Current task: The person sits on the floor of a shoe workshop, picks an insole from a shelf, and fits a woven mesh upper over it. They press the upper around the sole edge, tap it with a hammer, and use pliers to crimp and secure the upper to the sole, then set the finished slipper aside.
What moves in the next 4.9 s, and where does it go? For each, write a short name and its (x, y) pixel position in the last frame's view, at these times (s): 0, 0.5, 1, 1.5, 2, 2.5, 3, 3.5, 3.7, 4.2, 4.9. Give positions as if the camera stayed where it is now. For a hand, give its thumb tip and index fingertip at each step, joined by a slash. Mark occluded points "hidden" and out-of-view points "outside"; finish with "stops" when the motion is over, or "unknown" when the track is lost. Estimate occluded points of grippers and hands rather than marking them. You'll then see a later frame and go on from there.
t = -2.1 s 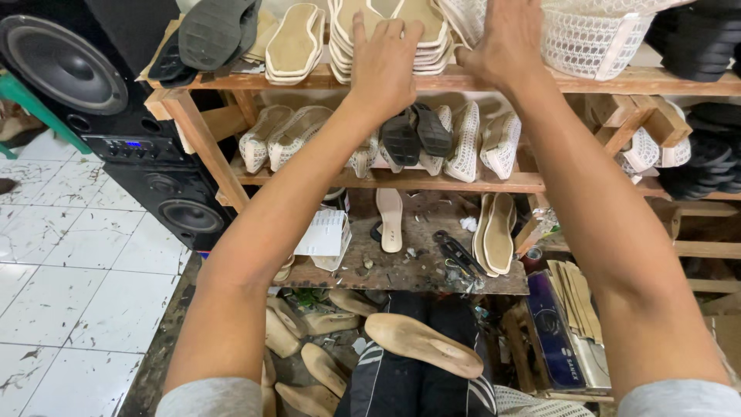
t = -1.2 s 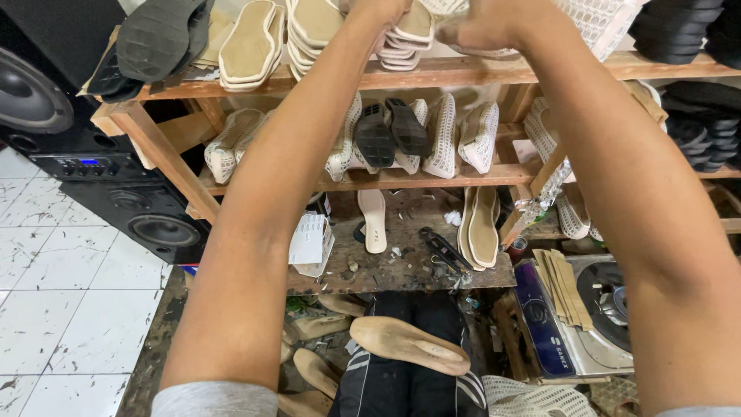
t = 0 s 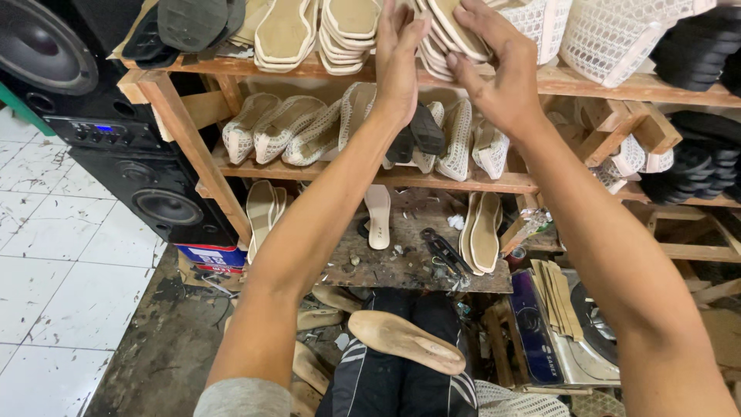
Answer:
thick stack of tan insoles: (452, 32) (387, 322) (353, 341) (324, 368) (310, 389) (299, 383) (291, 384) (304, 394) (269, 394) (311, 413) (328, 282)
small stack of tan insoles: hidden hidden hidden (353, 370) (339, 398) outside outside outside outside outside (391, 382)
left hand: (416, 11)/outside (361, 313)/(380, 287) (362, 360)/(367, 341) (320, 371)/(341, 354) (300, 385)/(319, 369) (298, 395)/(308, 369) (283, 395)/(311, 363) (277, 398)/(313, 364) (244, 398)/(283, 359) outside/(322, 380) (323, 366)/(318, 293)
right hand: (456, 56)/(461, 7) (431, 355)/(382, 320) (355, 411)/(376, 347) outside/(381, 364) outside/(367, 380) outside/(337, 406) outside/(353, 395) outside/(361, 388) outside/(407, 394) outside/(370, 408) outside/(411, 371)

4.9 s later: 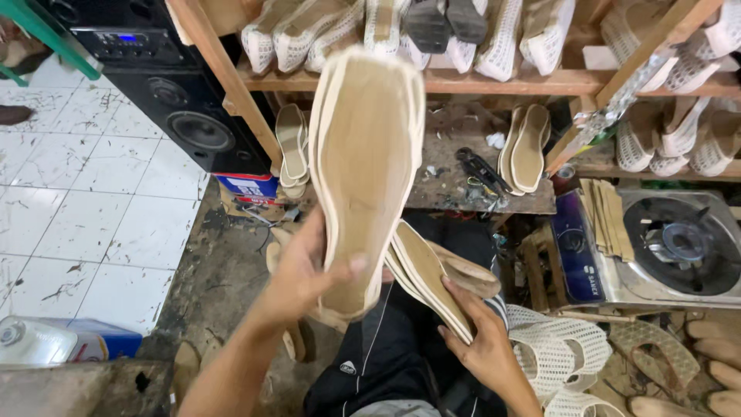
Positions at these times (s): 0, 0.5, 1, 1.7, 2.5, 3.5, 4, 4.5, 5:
wooden shoe last: (463, 271) (463, 271) (463, 271) (463, 271) (463, 271) (463, 271) (436, 260) (442, 271) (446, 275)
small stack of tan insoles: (428, 278) (480, 278) (539, 235) (453, 179) (440, 151) (441, 159) stops
single tan insole with cream edging: hidden hidden hidden hidden (449, 152) (441, 162) (360, 262) (422, 261) (429, 266)
right hand: (443, 332)/(448, 280) (468, 338)/(493, 287) (499, 288)/(528, 250) (459, 224)/(476, 186) (445, 163)/(449, 149) (461, 183)/(454, 179) (451, 297)/(441, 248) (441, 319)/(466, 280) (439, 322)/(468, 284)

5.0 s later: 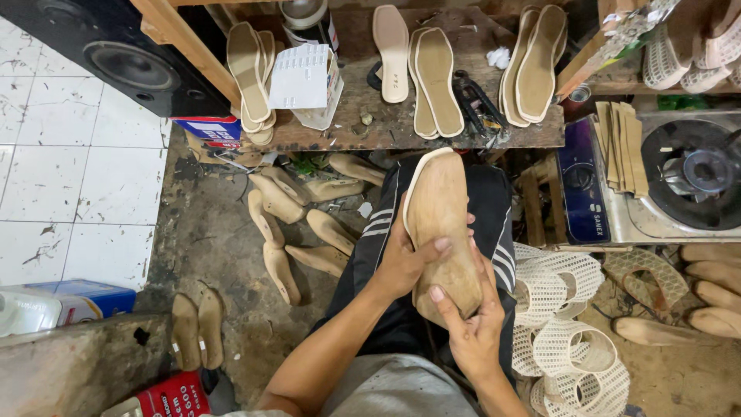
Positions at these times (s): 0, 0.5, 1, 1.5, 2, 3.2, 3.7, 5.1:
wooden shoe last: (442, 237) (395, 186) (399, 192) (400, 193) (433, 224) (456, 204) (460, 207) (449, 209)
single tan insole with cream edging: (421, 226) (397, 193) (406, 200) (415, 208) (425, 216) (458, 189) (462, 191) (454, 192)
left hand: (445, 236)/(446, 194) (359, 146)/(410, 143) (363, 151)/(415, 148) (375, 163)/(422, 152) (378, 177)/(446, 155) (468, 218)/(515, 187) (449, 179)/(448, 147) (409, 216)/(399, 181)
right hand: (434, 288)/(467, 242) (429, 277)/(441, 233) (438, 274)/(447, 240) (438, 290)/(431, 244) (449, 319)/(446, 263) (507, 244)/(544, 216) (493, 231)/(460, 190) (493, 84)/(503, 75)

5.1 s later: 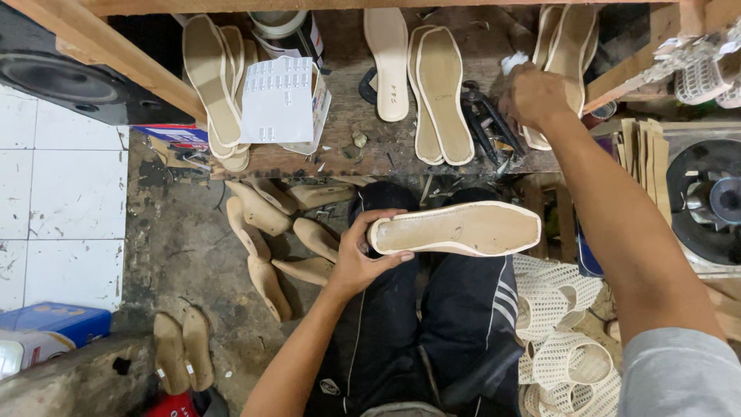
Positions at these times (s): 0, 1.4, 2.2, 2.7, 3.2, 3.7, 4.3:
wooden shoe last: (449, 241) (465, 254) (466, 248) (465, 257) (466, 260) (465, 252) (465, 251)
single tan insole with cream edging: (456, 229) (472, 240) (475, 237) (471, 244) (474, 244) (471, 239) (471, 239)
black-handled cobbler's hammer: (479, 397) (479, 397) (479, 397) (471, 376) (508, 315) (453, 276) (451, 283)
left hand: (406, 256)/(393, 215) (422, 263)/(409, 218) (421, 259)/(410, 216) (423, 263)/(411, 221) (426, 267)/(416, 225) (420, 263)/(407, 222) (417, 259)/(408, 218)
right hand: (498, 88)/(510, 78) (414, 235)/(414, 228) (419, 252)/(418, 239) (497, 381)/(485, 349) (479, 309)/(482, 288) (449, 291)/(453, 274) (446, 284)/(451, 278)

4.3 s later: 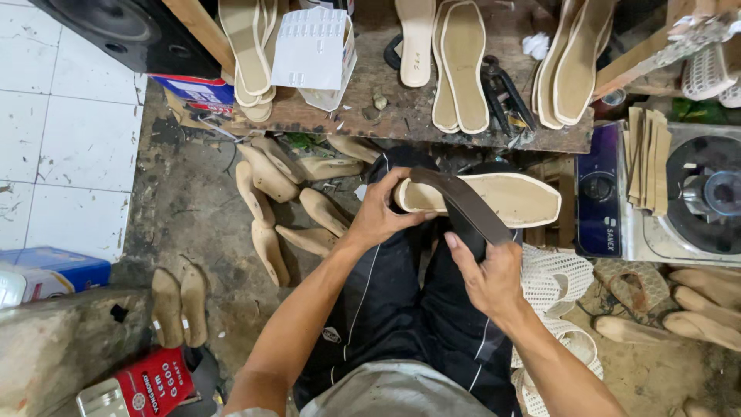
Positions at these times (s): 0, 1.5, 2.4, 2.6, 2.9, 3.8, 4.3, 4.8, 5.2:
wooden shoe last: (475, 211) (484, 275) (441, 340) (437, 338) (458, 235) (446, 204) (435, 197) (405, 194) (390, 195)
single tan insole with cream edging: (482, 199) (462, 253) (430, 305) (424, 309) (459, 224) hidden hidden (409, 205) (391, 207)
black-handled cobbler's hammer: (465, 220) (475, 368) stops
white woven mesh upper: hidden hidden hidden hidden hidden (576, 305) (576, 305) (547, 301) (513, 297)
left hand: (428, 216)/(423, 176) (505, 269)/(533, 217) (440, 308)/(468, 278) (431, 308)/(461, 272) (364, 206)/(384, 192) (370, 203)/(376, 190) (362, 182)/(366, 180) (360, 202)/(347, 180) (369, 230)/(344, 200)
right hand: (455, 234)/(460, 232) (439, 327)/(505, 304) (464, 285)/(466, 247) (456, 286)/(453, 271) (546, 205)/(526, 207) (527, 200)/(524, 199) (517, 202)/(523, 194) (522, 282)/(517, 275) (479, 322)/(483, 316)

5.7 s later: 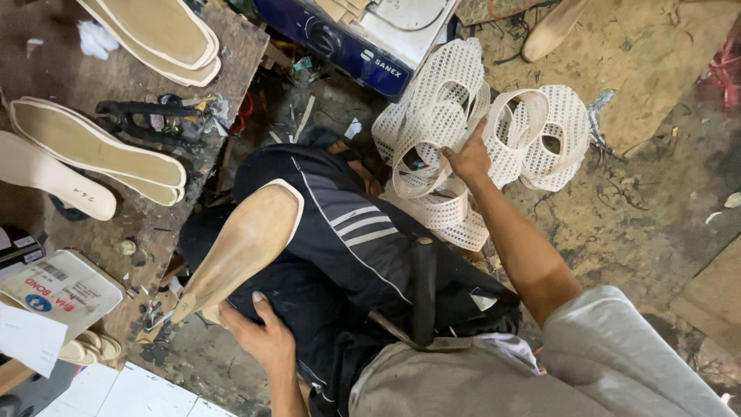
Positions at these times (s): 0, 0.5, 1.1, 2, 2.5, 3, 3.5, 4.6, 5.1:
wooden shoe last: (241, 249) (240, 247) (237, 251) (238, 242) (236, 246) (235, 246) (235, 247) (235, 218) (235, 218)
single tan insole with cream edging: (254, 253) (253, 250) (251, 252) (251, 243) (250, 249) (250, 250) (250, 251) (259, 222) (259, 222)
white woven mesh upper: (430, 148) (461, 135) (462, 128) (539, 44) (454, 79) stops
left hand: (259, 295)/(221, 298) (259, 294)/(221, 296) (292, 300)/(258, 300) (257, 308)/(231, 298) (256, 307)/(237, 296) stops
right hand: (445, 149)/(482, 118) (496, 125)/(484, 120) (520, 114)/(500, 109) (538, 71)/(539, 71) (481, 154)/(481, 147) (513, 166)/(528, 148) (447, 203)/(449, 179) unknown

